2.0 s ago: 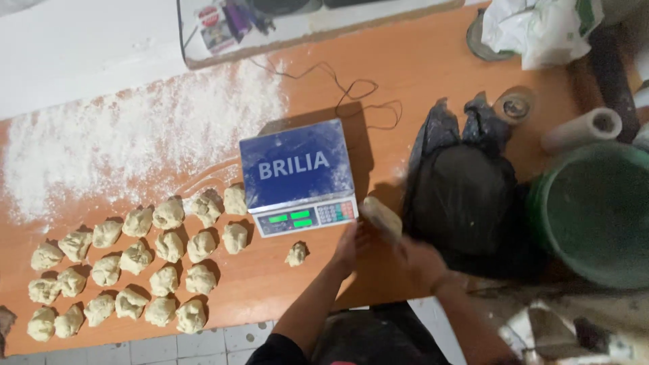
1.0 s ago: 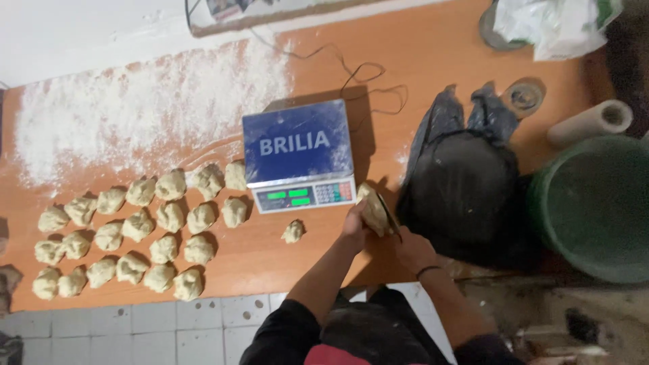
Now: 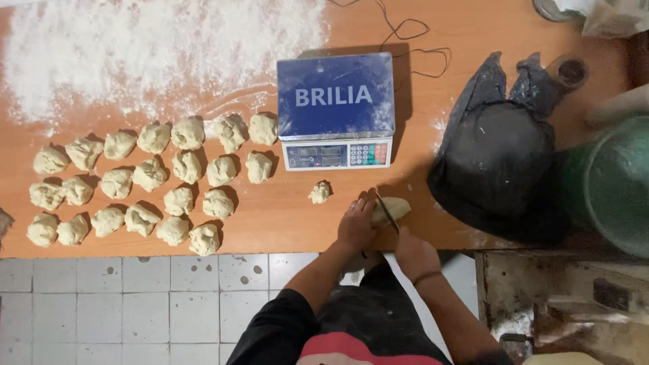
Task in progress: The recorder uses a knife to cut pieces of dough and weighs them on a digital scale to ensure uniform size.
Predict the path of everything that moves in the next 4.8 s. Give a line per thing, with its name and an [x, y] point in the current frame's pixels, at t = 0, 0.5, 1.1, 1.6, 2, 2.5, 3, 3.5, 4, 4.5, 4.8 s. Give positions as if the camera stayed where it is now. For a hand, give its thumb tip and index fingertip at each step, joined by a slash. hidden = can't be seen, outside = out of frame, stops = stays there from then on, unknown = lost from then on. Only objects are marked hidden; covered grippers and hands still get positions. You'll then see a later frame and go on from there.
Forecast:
kitchen knife: [389, 215] [394, 228] [410, 224] [387, 231] [385, 240] [324, 216] [365, 225] [394, 223] [363, 226] [335, 220] [320, 223]
large dough piece: [383, 211] [361, 211] [318, 113] stops
small dough scrap: [320, 192] [320, 192] [320, 192] [318, 196] [311, 201] [315, 195] [306, 206] [306, 206] [313, 202] [304, 207] [307, 208]
left hand: [377, 230]/[374, 204] [352, 213]/[352, 194] [317, 162]/[308, 144] [314, 208]/[316, 186] [310, 208]/[299, 189] [308, 210]/[306, 204] [298, 170]/[308, 174] [303, 159]/[300, 164] [313, 206]/[311, 199] [302, 214]/[301, 208] [305, 222]/[304, 217]
right hand: [399, 242]/[406, 243] [404, 249]/[409, 245] [413, 248]/[421, 247] [394, 258]/[403, 260] [390, 269]/[399, 269] [343, 237]/[343, 232] [377, 256]/[373, 239] [398, 250]/[405, 249] [373, 253]/[380, 251] [347, 246]/[352, 242] [333, 243]/[341, 239]

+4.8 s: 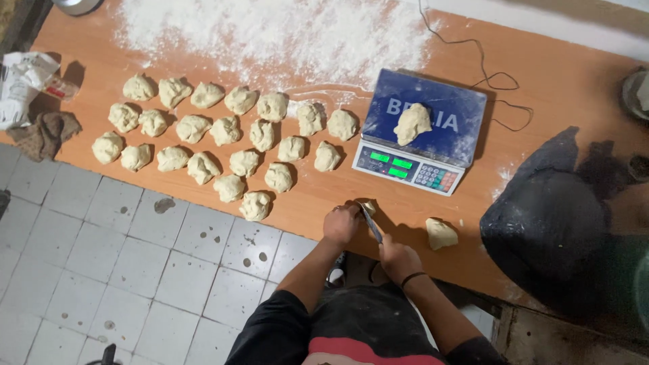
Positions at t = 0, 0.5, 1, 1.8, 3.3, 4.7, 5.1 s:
kitchen knife: [372, 225] [369, 229] [385, 240] [389, 244] [422, 210] [459, 255] [406, 239]
wedge-shaped dough piece: [440, 233] [440, 233] [440, 233] [440, 233] [440, 233] [440, 233] [396, 224]
left hand: [357, 219]/[356, 214] [352, 217]/[353, 213] [331, 219]/[334, 215] [356, 220]/[354, 219] [368, 210]/[362, 186] [365, 215]/[364, 199] [367, 206]/[365, 202]
right hand: [380, 248]/[388, 247] [377, 252]/[388, 251] [393, 269]/[396, 268] [396, 272]/[399, 271] [426, 238]/[427, 230] [457, 268]/[462, 275] [407, 261]/[410, 256]

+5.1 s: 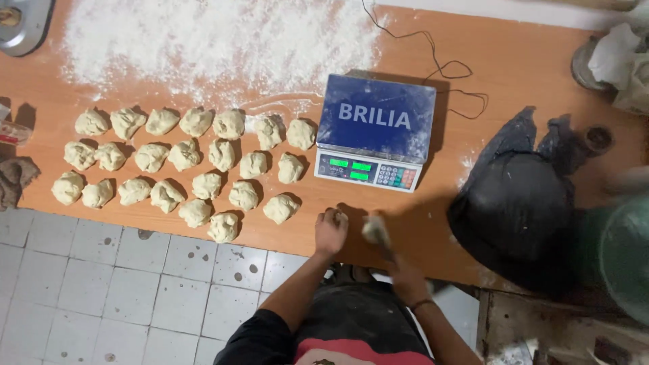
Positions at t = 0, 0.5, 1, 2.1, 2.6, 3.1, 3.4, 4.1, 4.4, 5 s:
kitchen knife: [386, 243] [389, 256] [424, 238] [391, 212] [362, 232] [352, 247] [373, 231] [362, 226] stops
wedge-shaped dough piece: [373, 230] [350, 235] [346, 173] [377, 114] [377, 114] [377, 114] [377, 114] [374, 121] [392, 109] [274, 235]
left hand: [341, 217]/[339, 213] [355, 244]/[338, 204] [353, 186]/[338, 151] [341, 239]/[340, 231] [323, 258]/[332, 233] [312, 262]/[318, 247] [312, 258]/[313, 246] [313, 238]/[315, 235] [318, 246]/[320, 236] [275, 237]/[267, 232]
right hand: [389, 266]/[392, 260] [397, 278]/[400, 284] [425, 261]/[426, 267] [403, 233]/[406, 239] [369, 258]/[371, 263] [355, 277]/[364, 279] [387, 259]/[389, 245] [357, 134]/[369, 105] [382, 104]/[387, 93] [315, 235]/[310, 209]

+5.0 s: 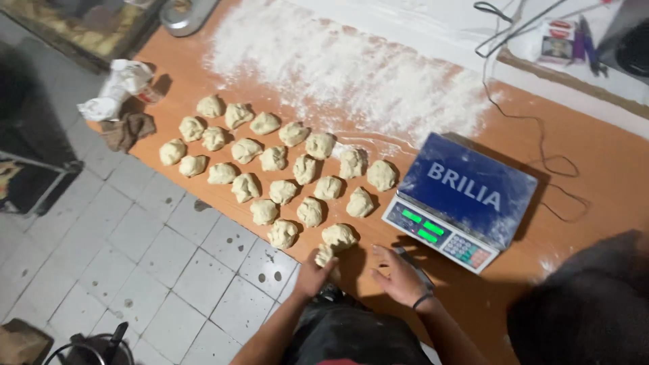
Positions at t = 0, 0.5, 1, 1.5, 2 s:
blue digital scale: [459, 201] [459, 201] [463, 212] [505, 205] [505, 205]
wedge-shaped dough piece: [324, 257] [321, 258] [315, 267] stops
left hand: [333, 261]/[324, 253] [323, 267]/[312, 249] [308, 280]/[312, 262] [317, 271]/[312, 241] [279, 253]/[288, 247]
right hand: [373, 274]/[376, 247] [373, 284]/[379, 262] [387, 221]/[390, 215] [392, 254]/[397, 238] [319, 268]/[319, 253]

